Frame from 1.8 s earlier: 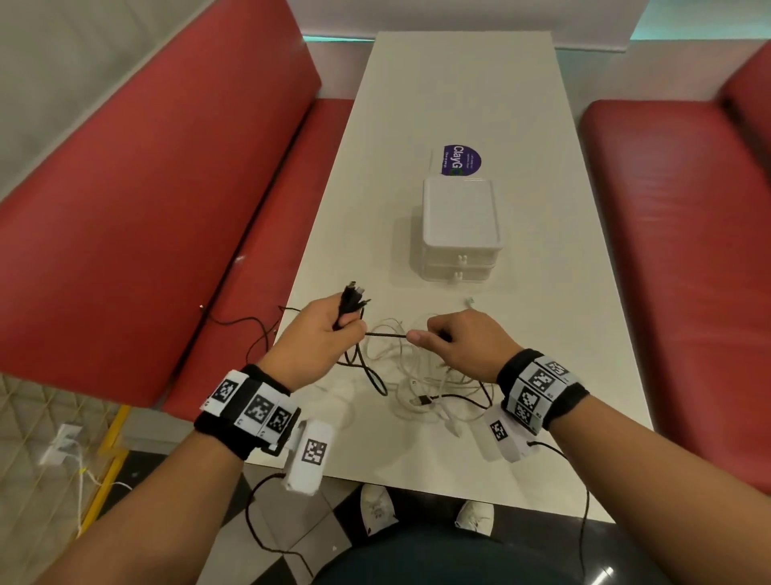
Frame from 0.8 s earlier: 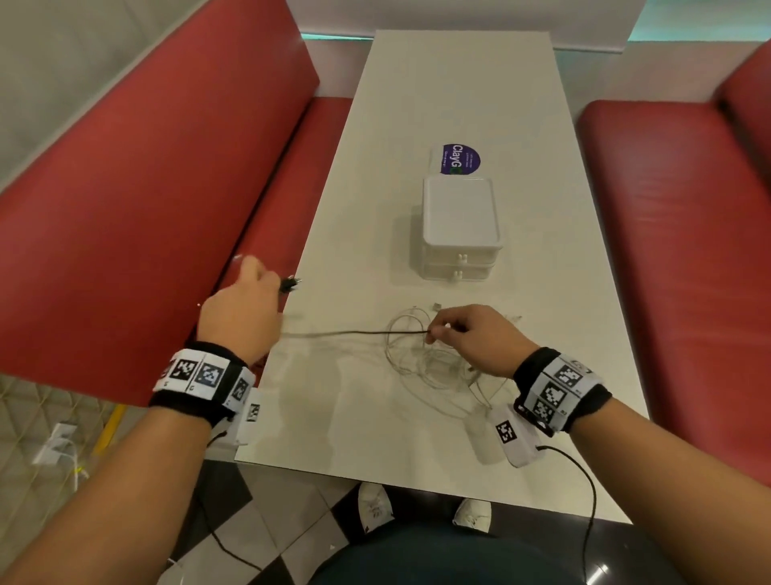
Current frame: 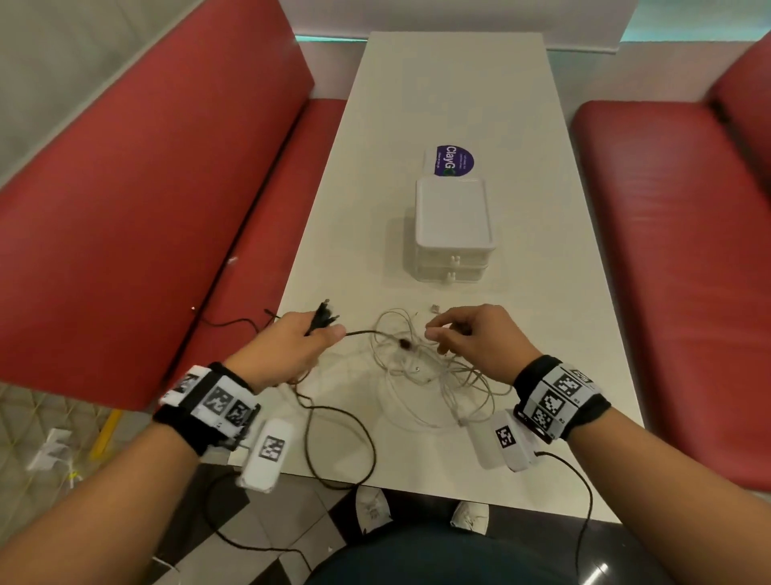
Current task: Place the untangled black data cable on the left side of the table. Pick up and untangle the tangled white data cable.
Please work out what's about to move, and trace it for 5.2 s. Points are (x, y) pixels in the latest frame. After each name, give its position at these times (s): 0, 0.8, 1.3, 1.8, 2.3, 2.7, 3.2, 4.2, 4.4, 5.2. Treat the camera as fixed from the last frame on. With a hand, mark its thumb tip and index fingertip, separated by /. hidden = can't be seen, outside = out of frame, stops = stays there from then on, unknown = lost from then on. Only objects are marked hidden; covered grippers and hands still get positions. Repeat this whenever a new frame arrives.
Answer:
bundle of black data cables: (316, 328) (357, 347) (374, 364) (379, 360) (367, 348) (362, 331) (369, 321) (365, 290) (394, 319) (317, 321)
tangled white data cables: (431, 368) (443, 337) (466, 329) (479, 330) (454, 339) (437, 343) (453, 328) (451, 322) (458, 323) (470, 320)
left hand: (346, 329)/(315, 339) (373, 361)/(374, 344) (388, 372)/(382, 371) (394, 373)/(393, 370) (384, 358)/(375, 366) (366, 349)/(383, 340) (377, 327)/(389, 340) (373, 296)/(379, 316) (392, 329)/(387, 340) (322, 328)/(303, 330)
right hand: (429, 333)/(430, 337) (403, 384)/(405, 359) (447, 357)/(432, 356) (403, 405)/(415, 381) (422, 353)/(415, 352) (412, 333)/(403, 335) (392, 349)/(391, 335) (382, 374)/(371, 363) (379, 365)/(378, 379) (427, 358)/(416, 363)

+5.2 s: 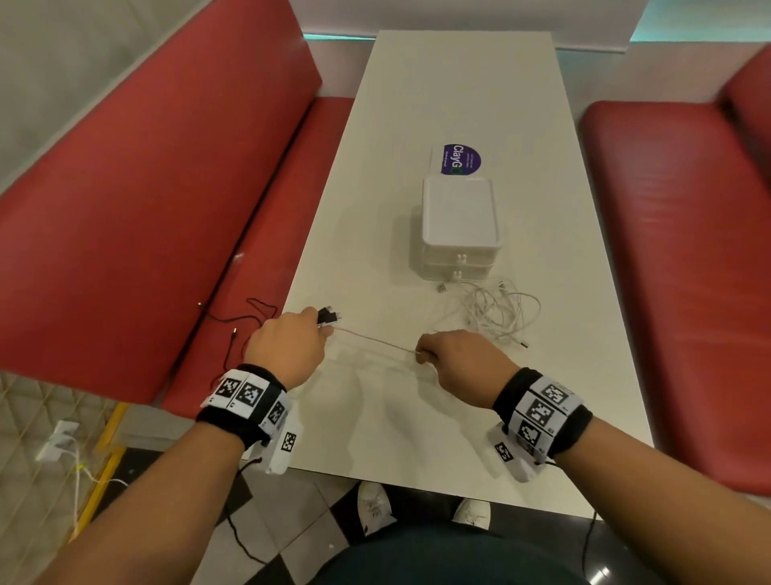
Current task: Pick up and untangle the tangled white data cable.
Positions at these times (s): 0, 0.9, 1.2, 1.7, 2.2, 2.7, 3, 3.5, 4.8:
bundle of black data cables: (323, 317) (346, 340) (334, 316) (338, 295) (377, 300) (317, 305) (321, 302) (281, 282) (393, 295)
tangled white data cables: (476, 318) (464, 329) (457, 334) (438, 341) (425, 345) (453, 343) (447, 347) (451, 356) (443, 385)
left hand: (328, 324)/(309, 326) (358, 351)/(335, 361) (328, 324)/(318, 318) (346, 318)/(325, 303) (399, 319)/(389, 321) (319, 316)/(313, 317) (303, 316)/(304, 315) (293, 299)/(279, 291) (395, 304)/(403, 320)
right hand: (432, 356)/(421, 360) (424, 341)/(421, 351) (420, 356)/(420, 362) (442, 331)/(442, 345) (409, 320)/(429, 343) (446, 322)/(454, 341) (438, 311)/(440, 328) (481, 296)/(468, 296) (402, 351)/(401, 338)

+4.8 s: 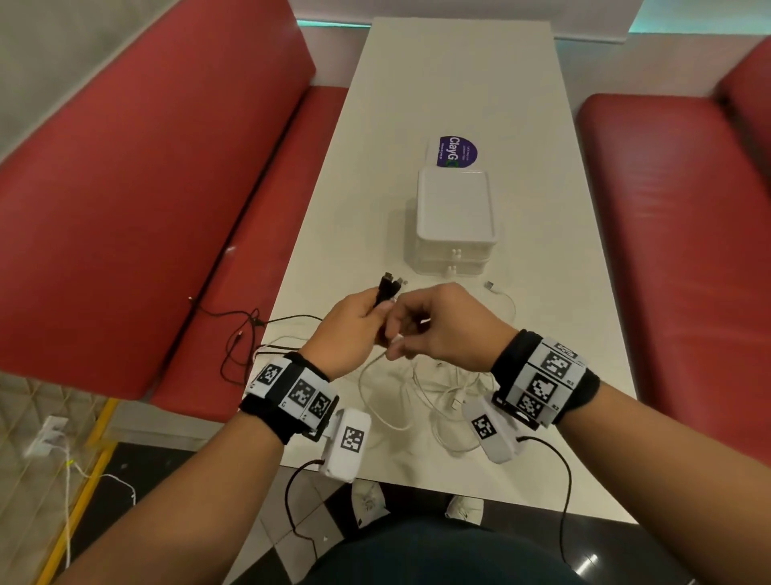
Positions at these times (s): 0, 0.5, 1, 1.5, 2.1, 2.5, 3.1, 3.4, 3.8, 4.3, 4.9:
bundle of black data cables: (385, 291) (395, 303) (365, 278) (384, 310) (320, 313) (330, 283) (342, 270) (324, 302) (292, 278) (346, 288) (289, 295)
tangled white data cables: (436, 384) (440, 378) (436, 376) (443, 363) (442, 339) (452, 337) (442, 359) (430, 343) (449, 346) (452, 351) (472, 370)
left hand: (388, 300)/(396, 316) (394, 316)/(406, 332) (374, 282)/(384, 305) (394, 335)/(379, 337) (325, 322)/(315, 318) (328, 308)/(315, 288) (371, 289)/(338, 297) (342, 309)/(323, 323) (288, 305)/(276, 294) (373, 301)/(335, 311) (300, 316)/(276, 308)
right hand: (395, 349)/(393, 336) (414, 307)/(409, 297) (395, 337)/(398, 296) (389, 341)/(407, 347) (411, 327)/(413, 338) (412, 316)/(430, 331) (432, 325)/(438, 341) (420, 318)/(420, 334) (426, 313)/(433, 327) (412, 314)/(412, 321) (465, 338)/(478, 323)

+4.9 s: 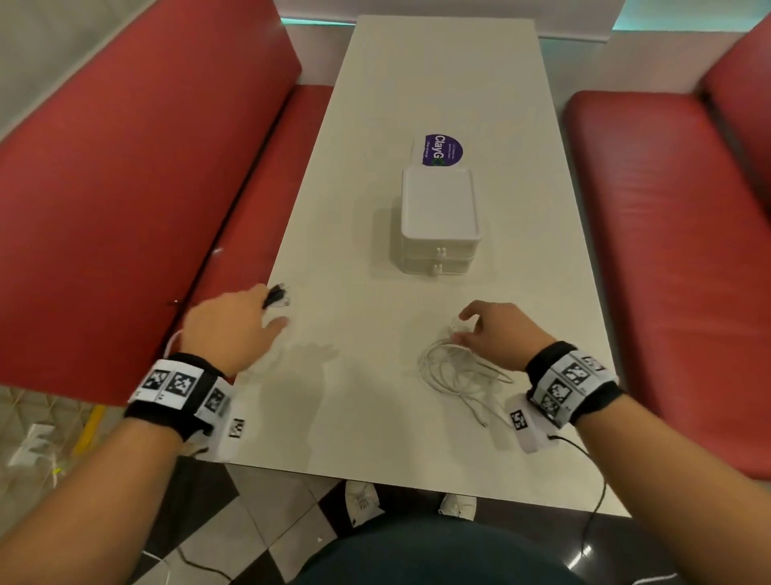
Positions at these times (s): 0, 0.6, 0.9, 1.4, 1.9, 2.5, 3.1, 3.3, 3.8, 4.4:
bundle of black data cables: (272, 297) (321, 303) (355, 331) (348, 316) (369, 305) (376, 310) (333, 263) (364, 313) (287, 317) (358, 302)
tangled white data cables: (458, 368) (407, 346) (402, 350) (419, 338) (414, 369) (413, 362) (403, 359) (410, 353) (413, 346) (409, 359)
left hand: (284, 318)/(259, 310) (324, 329)/(324, 321) (360, 362)/(347, 356) (350, 326)/(347, 338) (369, 317)/(374, 328) (378, 322)/(391, 338) (341, 274)/(351, 288) (378, 333)/(371, 320) (302, 324)/(289, 332) (378, 323)/(364, 331)
right hand: (450, 337)/(464, 321) (456, 309)/(446, 310) (425, 360)/(411, 366) (407, 345)/(410, 349) (386, 350)/(378, 340) (402, 308)/(394, 299) (364, 340)/(373, 352) (369, 342)/(414, 344) (400, 318)/(424, 334) (366, 320)/(383, 327)

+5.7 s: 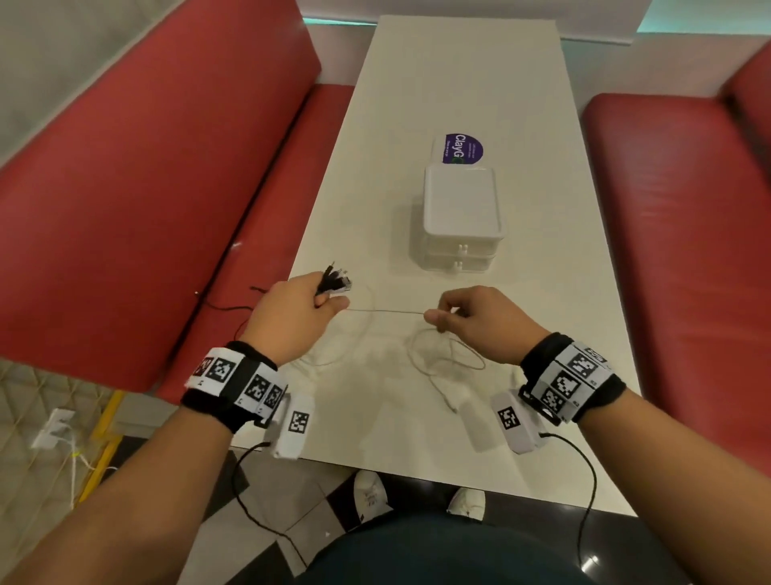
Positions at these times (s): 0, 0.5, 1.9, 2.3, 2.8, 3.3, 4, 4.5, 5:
bundle of black data cables: (330, 282) (275, 280) (400, 320) (399, 323) (374, 287) (389, 303) (316, 302) (391, 302) (367, 289)
tangled white data cables: (434, 340) (422, 342) (425, 395) (420, 402) (406, 395) (441, 345) (416, 330) (418, 338) (419, 325)
left hand: (347, 295)/(324, 306) (269, 290)/(264, 291) (404, 332)/(402, 346) (402, 350)/(410, 350) (383, 295)/(392, 315) (391, 342)/(372, 331) (319, 309)/(301, 315) (409, 327)/(389, 328) (389, 307)/(362, 317)
right hand: (426, 309)/(447, 332) (426, 325)/(414, 326) (419, 346)/(414, 339) (423, 321)/(415, 314) (398, 358)/(402, 344) (418, 328)/(427, 339) (444, 329)/(442, 339) (407, 321)/(409, 313) (413, 336)/(431, 337)

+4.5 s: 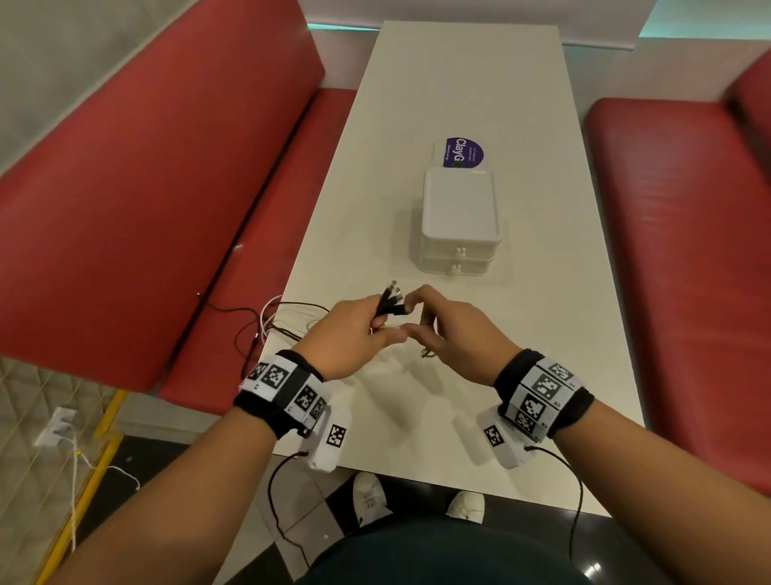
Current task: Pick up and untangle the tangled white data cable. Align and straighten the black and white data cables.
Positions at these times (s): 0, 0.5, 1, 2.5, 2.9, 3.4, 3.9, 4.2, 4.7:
bundle of black data cables: (389, 304) (365, 291) (325, 277) (434, 267) (468, 309) (410, 258) (413, 301) (415, 334) (410, 321)
tangled white data cables: (416, 340) (417, 327) (398, 311) (427, 294) (471, 298) (408, 330) (409, 338) (426, 334) (434, 331)
left hand: (406, 329)/(387, 330) (387, 309)/(361, 319) (339, 295)/(314, 306) (438, 280)/(447, 293) (449, 314)/(457, 300) (421, 265)/(436, 282) (411, 303)/(403, 302) (402, 348)/(397, 325) (406, 317)/(386, 313)
right hand: (404, 323)/(406, 315) (410, 338)/(428, 339) (431, 320)/(440, 338) (385, 331)/(398, 333) (404, 347)/(404, 350) (393, 339)/(401, 359) (404, 331)/(416, 345) (413, 337)/(440, 354) (424, 335)/(464, 347)

